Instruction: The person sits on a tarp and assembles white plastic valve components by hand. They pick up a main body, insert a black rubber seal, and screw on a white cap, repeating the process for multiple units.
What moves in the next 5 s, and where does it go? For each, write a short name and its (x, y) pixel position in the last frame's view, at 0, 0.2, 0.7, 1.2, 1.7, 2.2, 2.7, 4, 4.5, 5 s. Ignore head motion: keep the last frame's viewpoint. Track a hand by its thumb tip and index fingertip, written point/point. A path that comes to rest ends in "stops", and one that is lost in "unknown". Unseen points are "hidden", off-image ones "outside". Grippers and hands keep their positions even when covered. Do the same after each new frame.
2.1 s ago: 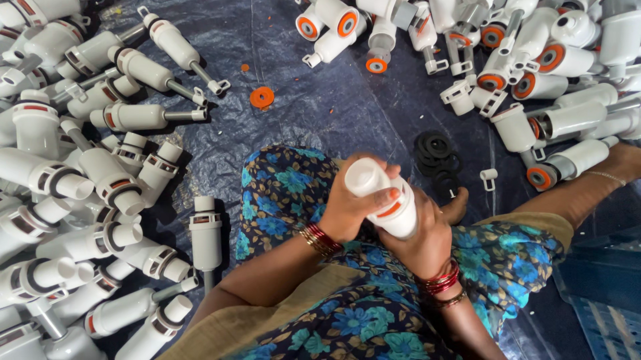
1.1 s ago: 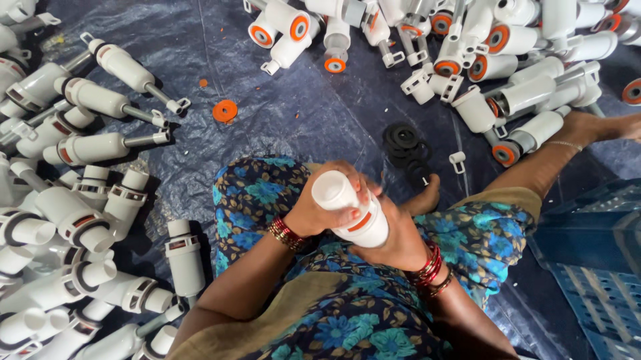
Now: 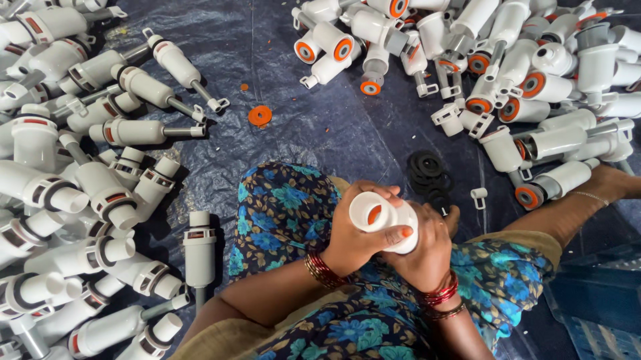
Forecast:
white valve assembly with slotted cap: (387, 220) (381, 241) (382, 225) (392, 240) (381, 261) (398, 201) (387, 197) (393, 188) stops
black rubber seal ring: (439, 202) (439, 202) (439, 202) (439, 202) (439, 202) hidden hidden (394, 187) (390, 175) (392, 181)
left hand: (406, 233)/(388, 196) (398, 255)/(392, 229) (402, 228)/(384, 200) (410, 256)/(402, 218) (402, 272)/(399, 259) (422, 210)/(411, 189) (402, 209)/(396, 185) (390, 194)/(392, 170) (388, 192)/(381, 164) (387, 191)/(389, 165)
right hand: (383, 242)/(407, 207) (378, 262)/(390, 225) (379, 239)/(403, 207) (378, 257)/(393, 224) (375, 255)/(396, 234) (399, 204)/(409, 176) (437, 211)/(442, 200) (408, 192)/(406, 174) (408, 194)/(409, 190) (394, 194)/(402, 170)

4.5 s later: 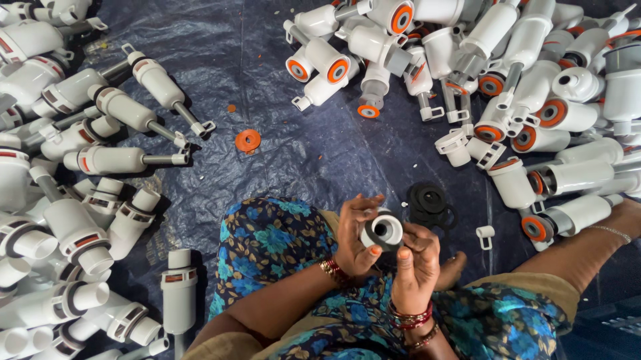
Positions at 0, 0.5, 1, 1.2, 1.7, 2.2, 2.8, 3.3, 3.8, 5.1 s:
white valve assembly with slotted cap: (383, 235) (385, 238) (392, 238) (383, 246) (134, 211) hidden hidden hidden hidden hidden
black rubber seal ring: (382, 231) (384, 239) (387, 234) (374, 255) hidden hidden hidden hidden hidden hidden
white valve body with grey stem and orange disc: (418, 76) (418, 76) (418, 76) (418, 76) (418, 76) (418, 76) (418, 76) (400, 107) (405, 251) (357, 175)
white slotted cap: (454, 147) (454, 147) (454, 147) (454, 147) (454, 147) (454, 147) (454, 147) (454, 147) (454, 147) (436, 152)
left hand: (379, 249)/(374, 212) (378, 246)/(383, 214) (379, 249)/(381, 211) (391, 271)/(383, 221) (196, 209)/(148, 184) (380, 227)/(379, 199) (372, 210)/(371, 204) (366, 198)/(367, 197) (389, 232)/(398, 209) (363, 208)/(359, 192)
right hand: (402, 249)/(404, 242) (387, 250)/(397, 219) (392, 254)/(406, 219) (403, 268)/(404, 224) (398, 244)/(416, 224) (387, 248)/(401, 226) (411, 131)/(416, 120) (411, 146)/(420, 142) (455, 282)/(451, 267) (429, 158)/(448, 136)

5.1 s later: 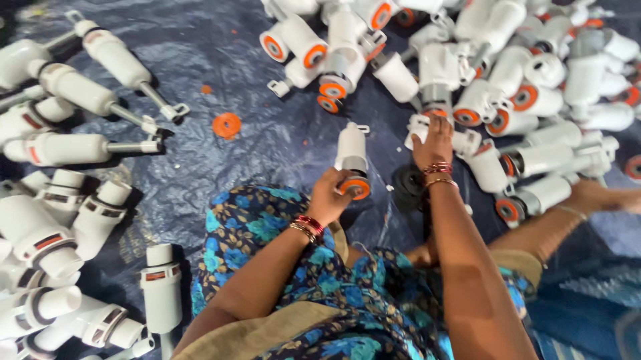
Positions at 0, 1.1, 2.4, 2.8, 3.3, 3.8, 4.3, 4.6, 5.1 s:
white valve body with grey stem and orange disc: (352, 157) (362, 194) (363, 192) (363, 192) (367, 194) (373, 189) (369, 194) stops
white slotted cap: (419, 131) (372, 229) (357, 236) (356, 239) (358, 239) (366, 231) (355, 242) (354, 242) (361, 237)
left hand: (356, 190)/(351, 174) (372, 236)/(368, 213) (364, 229)/(364, 214) (363, 233)/(364, 214) (361, 235)/(365, 214) (359, 227)/(357, 205) (358, 234)/(361, 221) (358, 235)/(358, 221) (367, 234)/(352, 218)
right hand: (412, 137)/(431, 115) (386, 239)/(382, 219) (371, 236)/(375, 223) (368, 238)/(374, 225) (369, 236)/(374, 223) (380, 228)/(381, 219) (361, 237)/(369, 225) (364, 235)/(368, 225) (370, 230)/(368, 221)

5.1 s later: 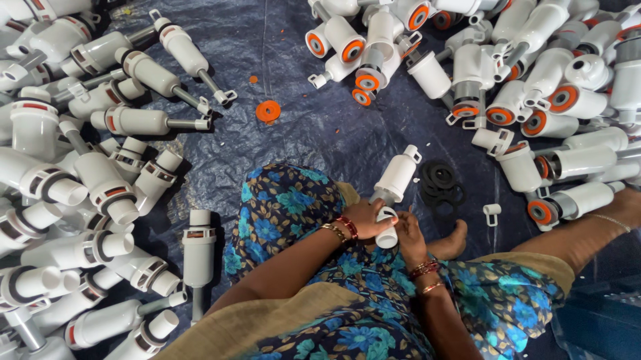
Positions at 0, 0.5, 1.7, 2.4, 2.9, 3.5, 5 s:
white valve body with grey stem and orange disc: (396, 179) (401, 169) (398, 165) (396, 169) stops
white slotted cap: (387, 228) (393, 214) (398, 210) (383, 218) (380, 221) stops
left hand: (392, 222)/(380, 207) (394, 206)/(395, 190) (389, 207)/(387, 188) (383, 207)/(390, 195) (383, 213)/(388, 200) (380, 211)/(386, 202) (383, 218)/(387, 203)
right hand: (396, 222)/(395, 214) (408, 212)/(409, 205) (412, 214)/(410, 204) (394, 218)/(400, 205) (385, 217)/(397, 208) (385, 218)/(394, 208) (385, 223)/(395, 208)

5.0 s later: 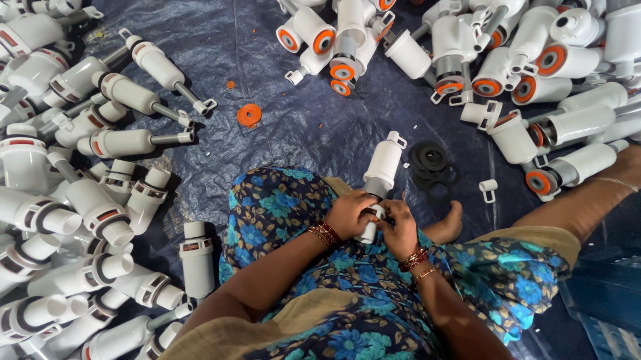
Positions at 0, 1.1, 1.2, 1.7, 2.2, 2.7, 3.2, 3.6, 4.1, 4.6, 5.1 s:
white valve body with grey stem and orange disc: (383, 166) (385, 160) (386, 160) (383, 158) (411, 208) (384, 209) (376, 211) stops
white slotted cap: (370, 223) (381, 206) (380, 206) (381, 204) (358, 196) (352, 184) stops
left hand: (371, 215)/(374, 199) (378, 200)/(372, 189) (377, 198)/(371, 189) (387, 232)/(379, 184) (333, 171)/(372, 175) (361, 180)/(373, 175) (357, 178)/(364, 173) (357, 180)/(364, 177) (354, 180)/(360, 178) (349, 177)/(356, 177) (359, 179)/(362, 178)
right hand: (375, 220)/(382, 204) (393, 208)/(394, 196) (393, 208)/(394, 196) (390, 209)/(394, 194) (406, 229)/(429, 189) (382, 223)/(394, 191) (372, 225)/(387, 189) (368, 223)/(386, 191) (372, 222)/(388, 194) (372, 221)/(385, 192) (378, 226)/(391, 193)

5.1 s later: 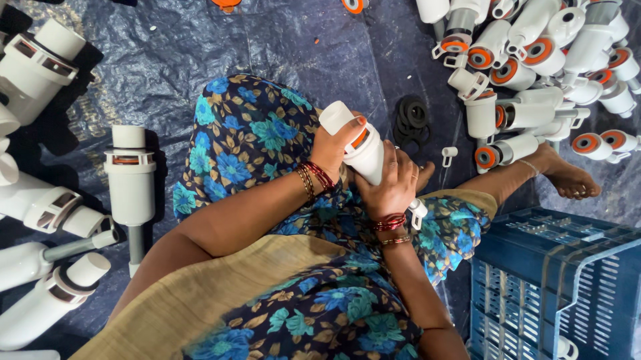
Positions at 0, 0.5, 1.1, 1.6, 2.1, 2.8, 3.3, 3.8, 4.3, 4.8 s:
white valve body with grey stem and orange disc: (368, 159) (374, 166) (391, 180) (399, 182) (415, 223) (420, 189) (420, 210) (427, 182) (411, 187) (407, 198)
white slotted cap: (345, 126) (354, 132) (375, 140) (386, 148) (426, 202) (410, 159) (432, 192) (406, 166) (401, 168) (402, 178)
left hand: (363, 120)/(361, 119) (374, 131)/(372, 123) (388, 149)/(388, 122) (405, 150)/(393, 127) (442, 216)/(445, 187) (437, 168)/(420, 134) (448, 208)/(452, 177) (428, 174)/(415, 141) (424, 174)/(412, 146) (419, 188)/(421, 163)
right hand: (358, 174)/(388, 143) (359, 176)/(393, 144) (372, 185)/(411, 152) (363, 198)/(399, 155) (383, 248)/(380, 176) (381, 193)/(428, 152) (373, 224)/(396, 174) (380, 186)/(442, 153) (370, 195)/(422, 159) (367, 205)/(405, 158)

